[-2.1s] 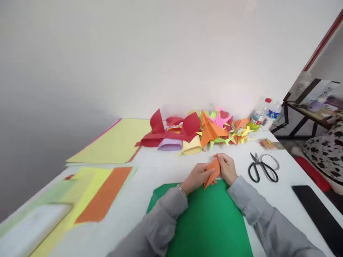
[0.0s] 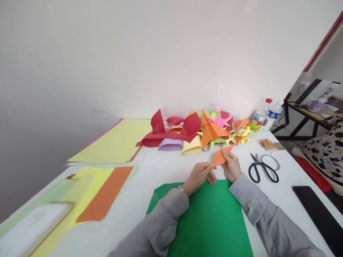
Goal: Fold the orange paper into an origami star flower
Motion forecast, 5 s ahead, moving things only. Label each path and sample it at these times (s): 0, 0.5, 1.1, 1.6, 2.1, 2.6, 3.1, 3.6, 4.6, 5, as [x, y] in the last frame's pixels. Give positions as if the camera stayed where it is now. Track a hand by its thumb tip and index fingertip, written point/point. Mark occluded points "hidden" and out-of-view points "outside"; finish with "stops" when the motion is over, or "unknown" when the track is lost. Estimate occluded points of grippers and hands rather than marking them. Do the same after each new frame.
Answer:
folded orange origami paper: [220, 156] [219, 151] [216, 152] [219, 155] [219, 157] [216, 163] [216, 163] [221, 159] [217, 164] [220, 159]
left hand: [216, 164]/[216, 170] [214, 161]/[214, 167] [215, 163]/[212, 169] [217, 167]/[212, 173] [216, 164]/[218, 169] [213, 163]/[214, 165] [213, 163]/[210, 170] [215, 165]/[213, 169] [216, 166]/[210, 173] [216, 165]/[214, 176]
right hand: [223, 151]/[222, 154] [215, 157]/[218, 165] [218, 154]/[221, 161] [218, 155]/[217, 158] [215, 159]/[215, 160] [213, 161]/[214, 161] [214, 159]/[214, 160] [221, 153]/[222, 154] [213, 161]/[213, 162] [220, 154]/[220, 156]

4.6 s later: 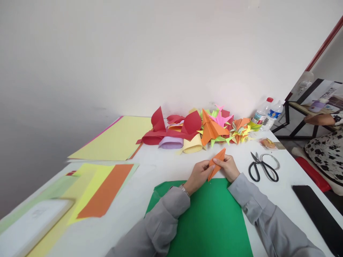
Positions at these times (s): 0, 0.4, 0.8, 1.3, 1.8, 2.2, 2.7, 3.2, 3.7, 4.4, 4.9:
folded orange origami paper: [217, 163] [220, 158] [221, 158] [221, 157] [221, 157] [222, 156] [215, 161] [214, 167] [212, 165] [215, 161] [214, 167]
left hand: [216, 165]/[209, 172] [216, 164]/[214, 175] [215, 164]/[212, 176] [214, 162]/[213, 175] [216, 165]/[212, 175] [214, 167]/[211, 178] [218, 167]/[211, 172] [217, 167]/[209, 174] [213, 163]/[208, 172] [213, 162]/[217, 157] [217, 164]/[215, 169]
right hand: [213, 160]/[213, 161] [220, 153]/[220, 155] [221, 152]/[221, 154] [223, 151]/[222, 153] [222, 151]/[222, 153] [223, 150]/[223, 152] [213, 160]/[212, 161] [216, 156]/[215, 158] [226, 148]/[219, 150] [219, 155]/[216, 163] [214, 159]/[214, 161]

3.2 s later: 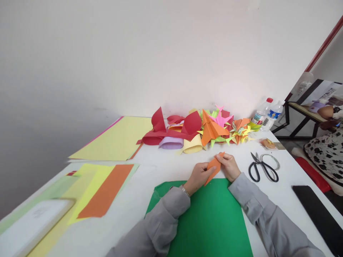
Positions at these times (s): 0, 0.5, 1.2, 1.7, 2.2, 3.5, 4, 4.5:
left hand: [217, 167]/[210, 174] [213, 163]/[209, 172] [213, 162]/[217, 157] [217, 164]/[216, 169] [217, 167]/[216, 175] [214, 164]/[216, 166] stops
right hand: [217, 156]/[215, 158] [226, 148]/[220, 151] [219, 155]/[216, 163] [215, 159]/[214, 161] [218, 155]/[216, 156] [214, 160]/[217, 163] [220, 153]/[216, 160] [224, 150]/[215, 160]

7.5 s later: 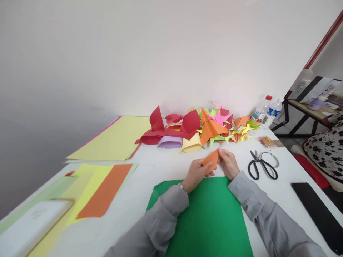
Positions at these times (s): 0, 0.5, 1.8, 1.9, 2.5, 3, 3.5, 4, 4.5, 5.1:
folded orange origami paper: [211, 160] [209, 159] [209, 154] [209, 154] [215, 149] [217, 148] [211, 155] [210, 158] [212, 165] [213, 168]
left hand: [214, 162]/[215, 168] [213, 160]/[213, 166] [214, 161]/[211, 167] [214, 161]/[211, 167] [214, 159]/[211, 165] [212, 159]/[212, 166] [210, 157]/[205, 147] [211, 159]/[210, 156] [215, 164]/[213, 165] [215, 168]/[213, 170]
right hand: [219, 151]/[217, 155] [212, 158]/[215, 162] [212, 158]/[215, 166] [212, 157]/[216, 165] [218, 151]/[220, 161] [222, 149]/[221, 158] [216, 153]/[217, 164] [212, 157]/[215, 163] [213, 157]/[213, 161] [219, 151]/[218, 153]

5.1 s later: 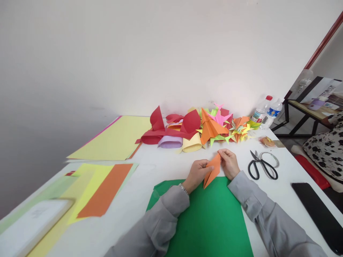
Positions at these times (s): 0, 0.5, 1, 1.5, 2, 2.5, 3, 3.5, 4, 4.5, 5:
folded orange origami paper: [213, 168] [214, 160] [211, 161] [211, 161] [214, 158] [211, 155] stops
left hand: [215, 168]/[213, 170] [214, 161]/[212, 157] [208, 155]/[213, 156] [211, 157]/[213, 156] [214, 162]/[212, 155] [209, 157]/[207, 149] [213, 164]/[210, 150] [211, 160]/[209, 149] stops
right hand: [219, 151]/[219, 153] [221, 149]/[221, 155] [220, 150]/[219, 154] [220, 151]/[217, 151] [218, 152]/[216, 151] [219, 151]/[217, 155] [218, 152]/[217, 152] [218, 152]/[216, 153] [216, 154]/[214, 152] [215, 156]/[213, 152] [215, 156]/[214, 153]

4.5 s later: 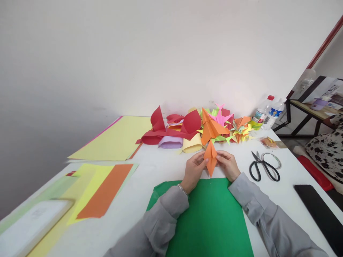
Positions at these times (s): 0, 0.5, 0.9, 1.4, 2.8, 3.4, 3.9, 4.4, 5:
folded orange origami paper: [211, 156] [212, 157] [212, 157] [212, 158] [208, 157] [207, 160] [206, 161] [206, 162] [209, 162]
left hand: [210, 158]/[208, 153] [211, 159]/[210, 151] [211, 164]/[213, 153] [208, 162]/[212, 153] [205, 154]/[193, 143] [209, 158]/[206, 154] [208, 158]/[205, 155] [209, 158]/[206, 157] [213, 162]/[208, 163]
right hand: [216, 156]/[214, 153] [215, 157]/[215, 154] [216, 156]/[216, 153] [218, 155]/[216, 154] [212, 161]/[209, 160] [211, 163]/[211, 158] [210, 165]/[210, 161] [210, 162]/[210, 163] [213, 157]/[217, 160]

